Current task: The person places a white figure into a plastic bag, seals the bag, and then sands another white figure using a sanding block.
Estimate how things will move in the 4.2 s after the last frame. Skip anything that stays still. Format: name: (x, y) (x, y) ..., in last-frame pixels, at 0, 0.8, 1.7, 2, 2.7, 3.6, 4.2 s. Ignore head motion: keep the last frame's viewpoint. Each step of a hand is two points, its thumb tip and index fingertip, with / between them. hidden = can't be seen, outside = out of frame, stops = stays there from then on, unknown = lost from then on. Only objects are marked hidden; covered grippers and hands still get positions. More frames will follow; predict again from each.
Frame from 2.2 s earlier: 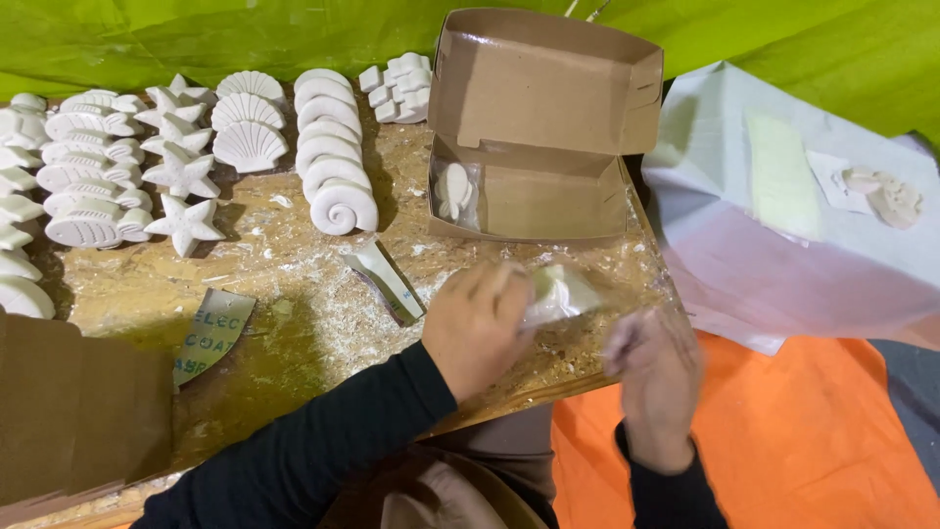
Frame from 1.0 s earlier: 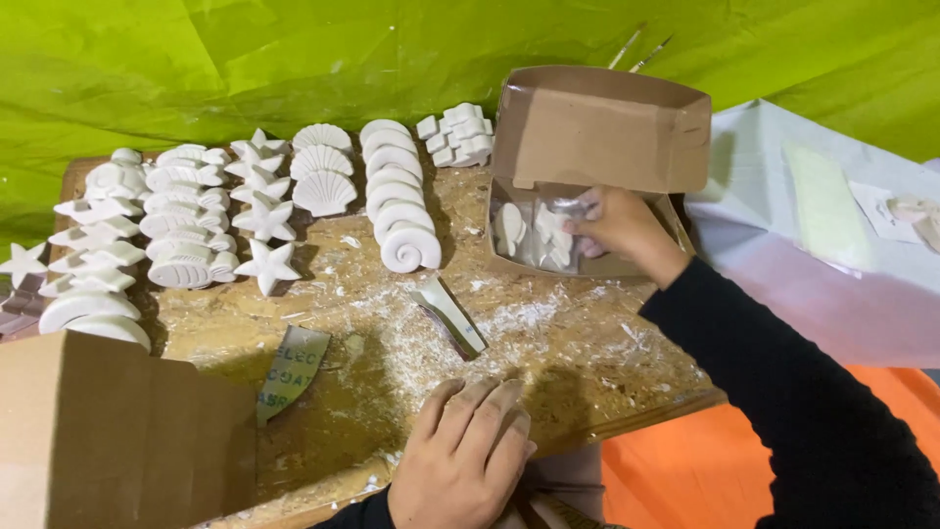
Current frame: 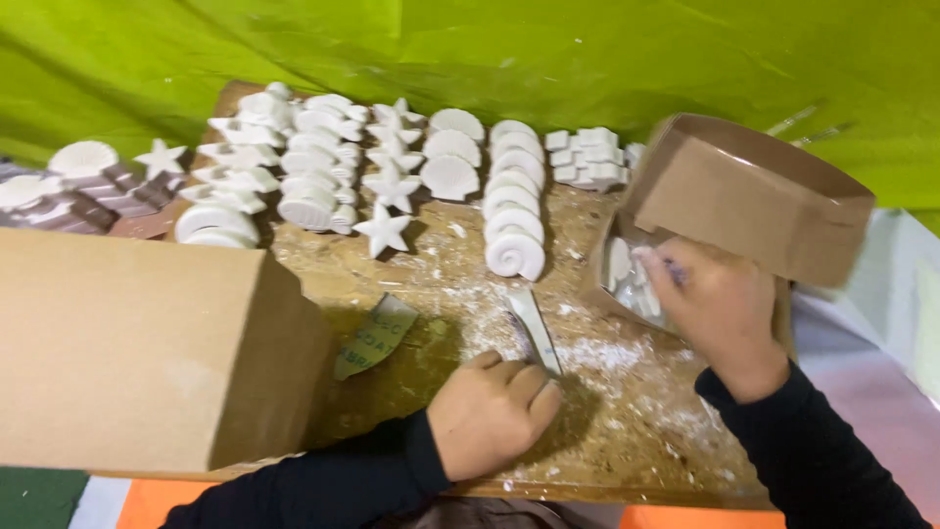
white plaster fish figure: (316, 213) (293, 209) (519, 276) (517, 292) (491, 303) (507, 313) (512, 307)
folded dark red sandpaper: (535, 331) (535, 331) (535, 331) (535, 331) hidden (579, 318) (566, 314)
left hand: (547, 392)/(537, 404) (553, 425)/(546, 422) (513, 319)/(488, 258) (526, 326)/(500, 266) (467, 292)/(503, 264) (495, 305)/(507, 268) (501, 308)/(501, 267)
right hand: (646, 251)/(660, 271) (305, 192)/(305, 195) (514, 287)/(525, 246) (507, 293)/(525, 258) (520, 361)/(535, 333) (583, 325)/(566, 302) (602, 308)/(550, 287)

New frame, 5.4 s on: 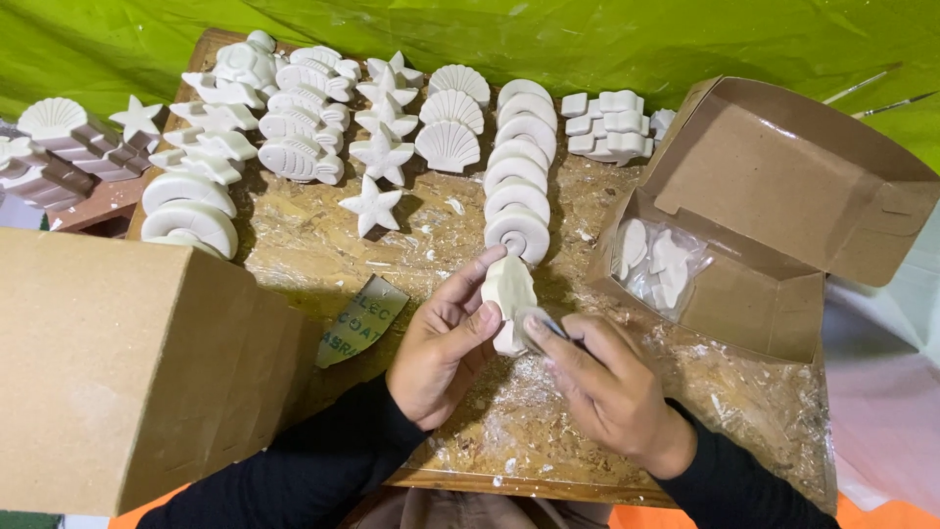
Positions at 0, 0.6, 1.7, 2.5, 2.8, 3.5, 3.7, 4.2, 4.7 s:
white plaster fish figure: (510, 303) (506, 298) (506, 301) (525, 329) stops
folded dark red sandpaper: (546, 326) (548, 348) (549, 331) (564, 295) (563, 300) (565, 316) (549, 347) (563, 311) (552, 353)
left hand: (500, 314)/(507, 249) (495, 310)/(500, 250) (498, 320)/(502, 256) (515, 337)/(530, 267) (513, 336)/(534, 270) stops
right hand: (556, 360)/(544, 324) (536, 400)/(528, 332) (543, 373)/(539, 331) (560, 345)/(556, 306) (562, 354)/(550, 303) (563, 354)/(553, 312) (542, 391)/(535, 343) (567, 353)/(556, 315) (544, 396)/(536, 348)

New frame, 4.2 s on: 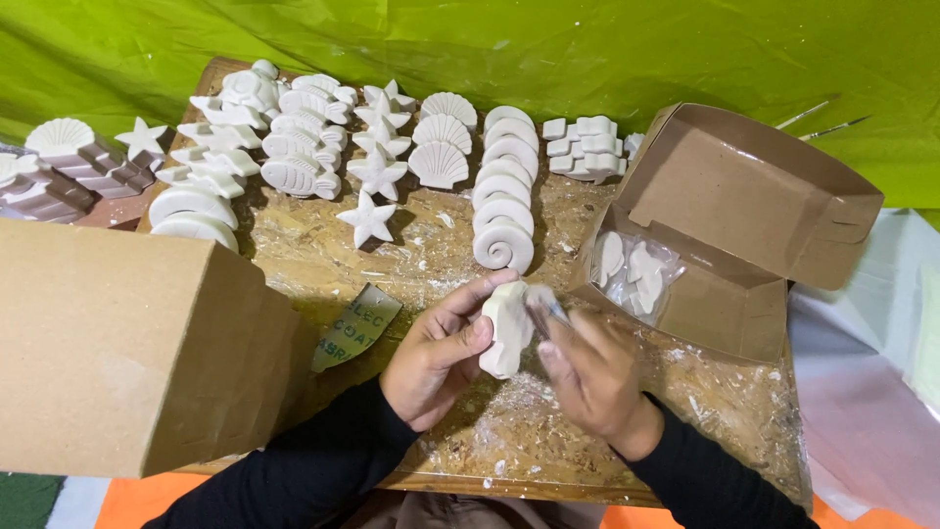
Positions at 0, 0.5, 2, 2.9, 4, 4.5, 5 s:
folded dark red sandpaper: (546, 312) (536, 350) (556, 310) (537, 329) (545, 310) (533, 348) (538, 327)
left hand: (492, 328)/(516, 277) (498, 331)/(519, 279) (503, 338)/(533, 290) (484, 317)/(500, 266) (497, 327)/(517, 280) stops
right hand: (551, 352)/(540, 317) (530, 392)/(521, 346) (565, 351)/(557, 315) (535, 359)/(526, 325) (547, 349)/(542, 314) (530, 386)/(518, 342) (539, 359)/(532, 346)

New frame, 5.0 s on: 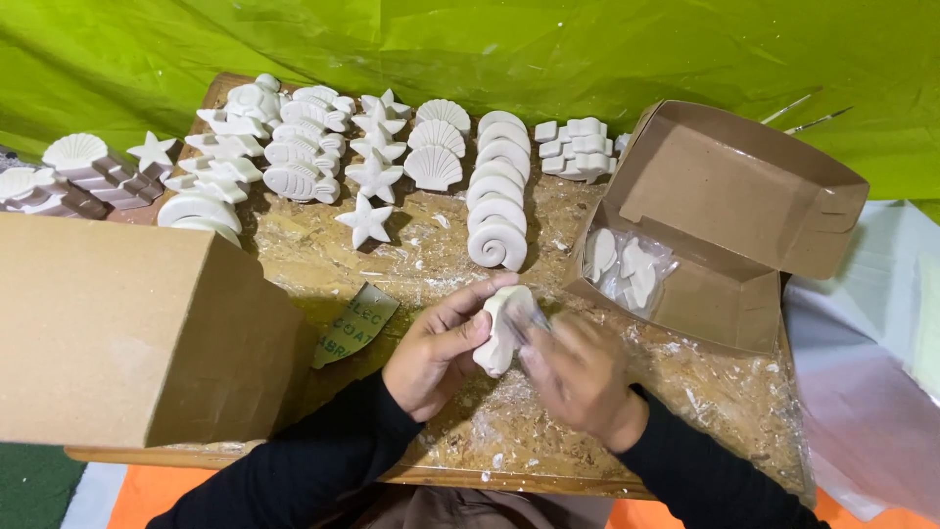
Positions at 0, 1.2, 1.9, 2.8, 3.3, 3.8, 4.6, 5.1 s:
white plaster fish figure: (502, 329) (501, 331) (508, 333) (501, 316) (491, 318) (488, 316) (498, 314) (494, 309)
folded dark red sandpaper: (530, 320) (535, 301) (546, 300) (511, 345) (525, 314) (520, 334) (513, 343) (501, 355)
left hand: (493, 325)/(515, 280) (491, 309)/(516, 277) (495, 332)/(515, 280) (488, 320)/(508, 274) (479, 316)/(500, 268) (476, 315)/(496, 267) (487, 317)/(508, 272) (480, 308)/(500, 268)
right hand: (531, 352)/(525, 340) (542, 346)/(526, 311) (545, 340)/(539, 311) (518, 388)/(500, 342) (534, 351)/(522, 329) (520, 378)/(511, 351) (509, 382)/(501, 339) (512, 392)/(490, 351)

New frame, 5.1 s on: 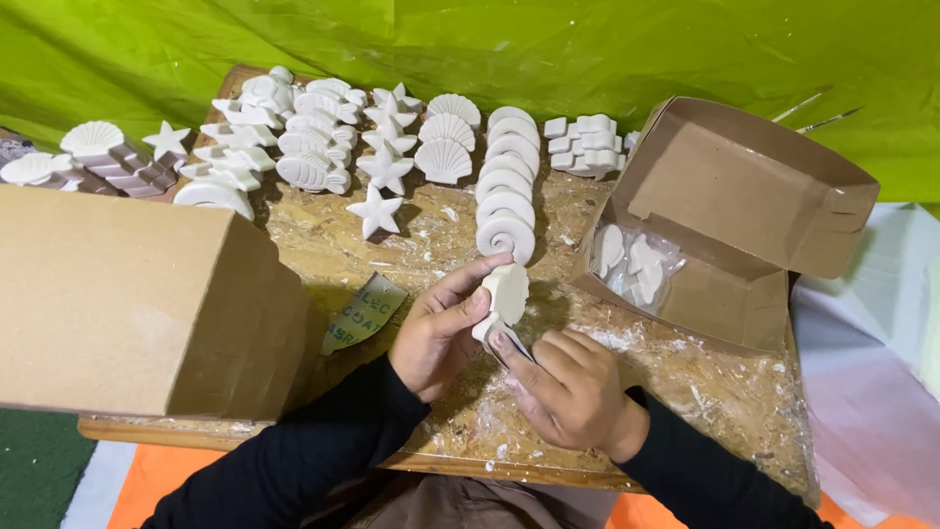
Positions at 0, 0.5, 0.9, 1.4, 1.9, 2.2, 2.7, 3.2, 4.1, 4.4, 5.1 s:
white plaster fish figure: (502, 300) (500, 298) (508, 323) (520, 333) (522, 320) (516, 312) (502, 289) (502, 294) (496, 293) (503, 299) (506, 308)
folded dark red sandpaper: (508, 345) (507, 347) (531, 321) (552, 275) (555, 282) (553, 288) (535, 306) (520, 324) (515, 331) (522, 323) (533, 310)
left hand: (489, 299)/(509, 260) (485, 298)/(503, 258) (501, 305)/(519, 270) (526, 332)/(530, 279) (511, 318)/(521, 275) (499, 306)/(511, 267) (487, 295)/(501, 240) (493, 302)/(503, 253) (486, 294)/(495, 251) (494, 301)/(503, 257) (494, 289)/(517, 261)
right hand: (519, 383)/(498, 341) (512, 378)/(494, 341) (539, 363)/(525, 343) (566, 308)/(546, 288) (568, 318)/(548, 295) (555, 328)/(547, 299) (549, 347)/(539, 322) (529, 363)/(515, 323) (523, 368)/(506, 320) (523, 361)/(510, 317) (545, 351)/(522, 318)

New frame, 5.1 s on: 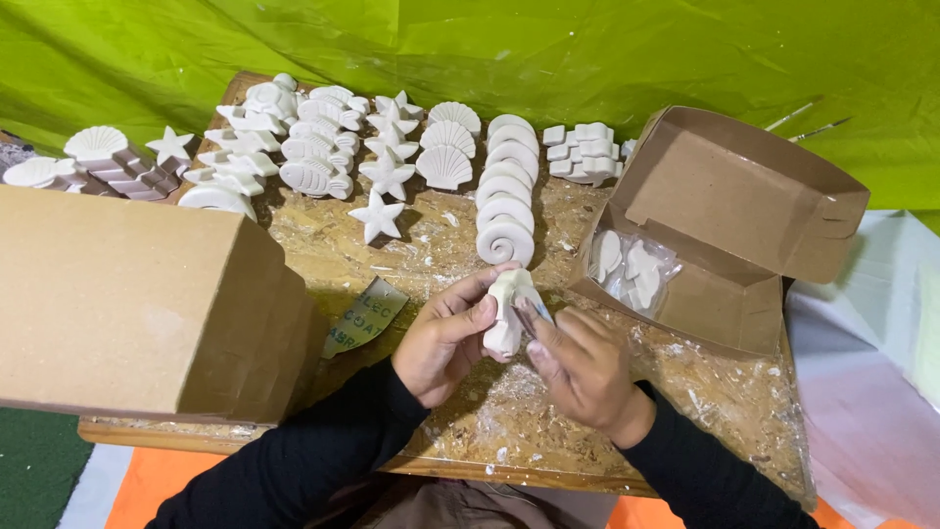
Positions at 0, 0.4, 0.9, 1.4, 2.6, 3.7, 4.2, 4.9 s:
folded dark red sandpaper: (533, 313) (535, 315) (511, 350) (541, 297) (526, 342) (521, 341) (509, 353) (529, 363)
left hand: (495, 293)/(517, 266) (492, 294)/(516, 265) (481, 289)/(507, 259) (502, 318)/(527, 281) (505, 324)/(529, 282) (486, 306)/(502, 262) (484, 305)/(499, 262) (479, 300)/(494, 257)
right hand: (545, 354)/(522, 322) (545, 358)/(522, 329) (535, 383)/(503, 355) (541, 341)/(537, 311) (522, 391)/(512, 358) (529, 370)/(518, 335) (522, 383)/(508, 345) (520, 422)/(533, 326)

